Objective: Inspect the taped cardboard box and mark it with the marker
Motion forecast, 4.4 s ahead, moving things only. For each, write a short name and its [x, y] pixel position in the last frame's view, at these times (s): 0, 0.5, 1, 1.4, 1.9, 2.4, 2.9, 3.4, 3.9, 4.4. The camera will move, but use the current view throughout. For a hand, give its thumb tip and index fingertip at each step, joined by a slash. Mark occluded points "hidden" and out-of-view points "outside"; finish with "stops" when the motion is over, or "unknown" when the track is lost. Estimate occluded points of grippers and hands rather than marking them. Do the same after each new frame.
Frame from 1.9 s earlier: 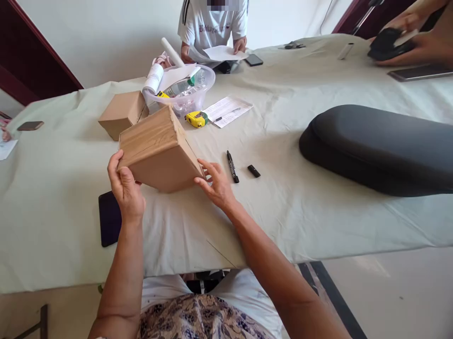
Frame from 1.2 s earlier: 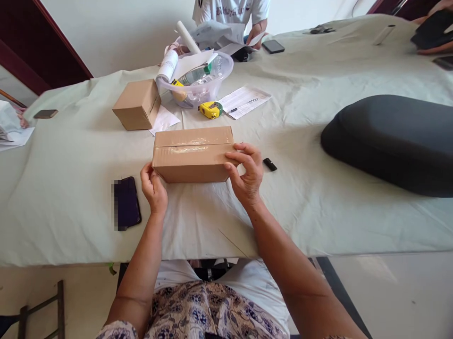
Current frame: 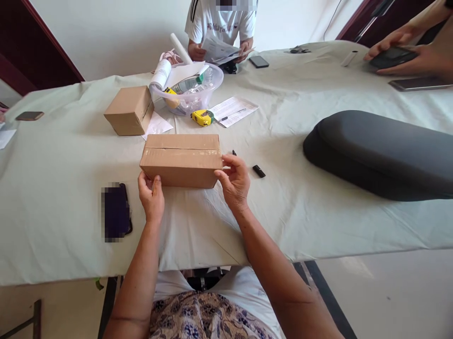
long taped cardboard box: [181, 160] [178, 155] [179, 154] [186, 155] [184, 159] [186, 163] [183, 162] [185, 163] [181, 162] [179, 175]
left hand: [157, 176]/[148, 169] [163, 183]/[153, 177] [171, 179]/[141, 167] [183, 183]/[149, 174] [170, 180]/[146, 174] [155, 180]/[147, 177] [166, 181]/[139, 165] [184, 186]/[144, 166] [180, 186]/[136, 167] [150, 185]/[134, 178]
right hand: [216, 168]/[222, 159] [211, 180]/[212, 179] [207, 173]/[217, 172] [196, 178]/[224, 167] [207, 171]/[221, 167] [223, 168]/[222, 160] [214, 172]/[224, 150] [193, 184]/[225, 152] [202, 179]/[227, 151] [223, 180]/[219, 163]

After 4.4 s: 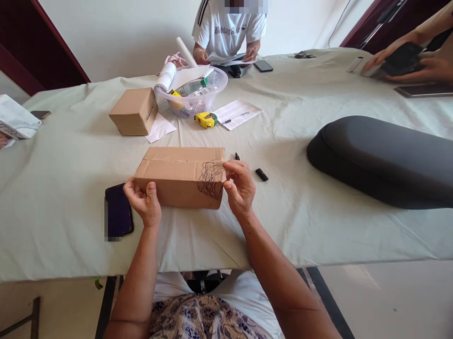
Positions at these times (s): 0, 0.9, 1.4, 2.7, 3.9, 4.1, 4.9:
long taped cardboard box: [182, 176] [181, 172] [186, 166] [170, 160] [184, 157] [183, 157] [193, 154]
left hand: [153, 185]/[137, 177] [169, 185]/[144, 161] [186, 196]/[172, 168] [146, 186]/[145, 166] [183, 196]/[155, 165] [185, 201]/[156, 167] [168, 185]/[161, 172]
right hand: [226, 182]/[222, 165] [199, 200]/[207, 179] [211, 185]/[209, 177] [196, 192]/[196, 169] [207, 193]/[205, 174] [206, 192]/[203, 175] [208, 175]/[223, 158]

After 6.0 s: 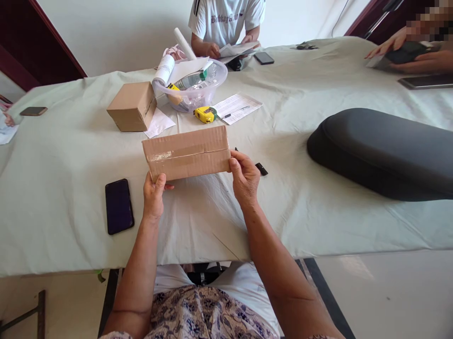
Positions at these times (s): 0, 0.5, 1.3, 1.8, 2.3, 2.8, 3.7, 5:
left hand: [162, 174]/[163, 167] [183, 180]/[154, 163] [159, 174]/[153, 170] [156, 174]/[152, 173] [159, 182]/[158, 183] [158, 174]/[156, 176] [176, 176]/[154, 170] [160, 184]/[157, 179]
right hand: [232, 158]/[226, 153] [200, 174]/[231, 146] [224, 164]/[230, 151] [218, 163]/[219, 159] [215, 177]/[215, 177] [219, 166]/[222, 167] [203, 170]/[222, 151] [215, 181]/[220, 181]

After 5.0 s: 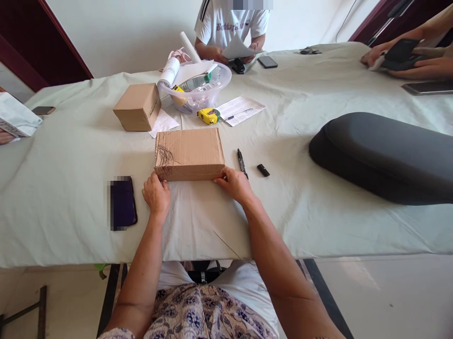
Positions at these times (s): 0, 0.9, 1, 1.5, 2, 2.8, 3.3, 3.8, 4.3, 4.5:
long taped cardboard box: [189, 154] [194, 154] [193, 154] [189, 155] [183, 151] [175, 167] [197, 165] [196, 165] [189, 162] [188, 159]
left hand: [163, 182]/[160, 177] [182, 175]/[157, 164] [189, 177]/[156, 165] [186, 176]/[151, 166] [178, 174]/[149, 163] [143, 170]/[135, 163] [182, 185]/[162, 157] [199, 204]/[173, 162] [177, 192]/[162, 158] [168, 186]/[163, 157]
right hand: [217, 180]/[222, 181] [208, 169]/[229, 160] [200, 173]/[228, 158] [203, 173]/[222, 160] [220, 167]/[219, 160] [201, 193]/[212, 156] [221, 177]/[231, 161] [236, 163]/[230, 166] [220, 172]/[217, 160] [215, 175]/[214, 164]

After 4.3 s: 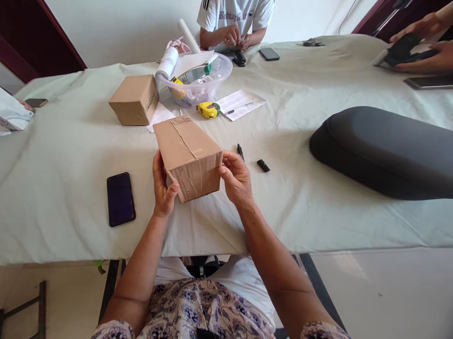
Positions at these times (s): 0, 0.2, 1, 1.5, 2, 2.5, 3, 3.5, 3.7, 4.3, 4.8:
long taped cardboard box: [188, 157] [186, 154] [199, 151] [193, 146] [201, 149] [200, 146] [207, 139] [194, 143] [189, 149] [192, 153] [188, 154]
left hand: [176, 188]/[159, 153] [166, 182]/[160, 152] [184, 185]/[169, 157] [178, 192]/[163, 157] [195, 198]/[170, 161] [190, 194]/[173, 163] [191, 180]/[184, 162] [177, 169]/[161, 157] [172, 169]/[155, 158] [180, 173]/[164, 162] [181, 173]/[162, 168]
right hand: [220, 167]/[217, 155] [215, 170]/[213, 159] [225, 168]/[223, 147] [213, 188]/[218, 146] [197, 195]/[233, 150] [212, 183]/[229, 147] [247, 163]/[235, 146] [236, 151]/[231, 149] [229, 155]/[225, 157] [208, 163]/[225, 153] [218, 159]/[224, 152]

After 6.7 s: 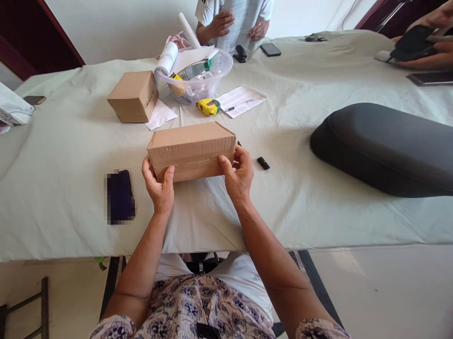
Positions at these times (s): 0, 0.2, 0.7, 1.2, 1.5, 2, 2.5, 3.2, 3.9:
long taped cardboard box: [192, 153] [196, 150] [190, 144] [201, 145] [202, 145] [186, 140] [196, 135] [199, 143] [209, 145]
left hand: [172, 167]/[149, 156] [163, 168]/[156, 163] [186, 172]/[150, 154] [182, 174]/[159, 157] [174, 174]/[160, 156] [166, 175]/[168, 159] [191, 182]/[195, 172] [198, 183]/[186, 152] [185, 175]/[183, 156]
right hand: [220, 156]/[228, 148] [232, 151]/[236, 153] [201, 170]/[233, 136] [230, 156]/[240, 139] [237, 152]/[238, 146] [224, 153]/[223, 158] [193, 180]/[218, 142] [214, 177]/[234, 151] [232, 160]/[235, 148]

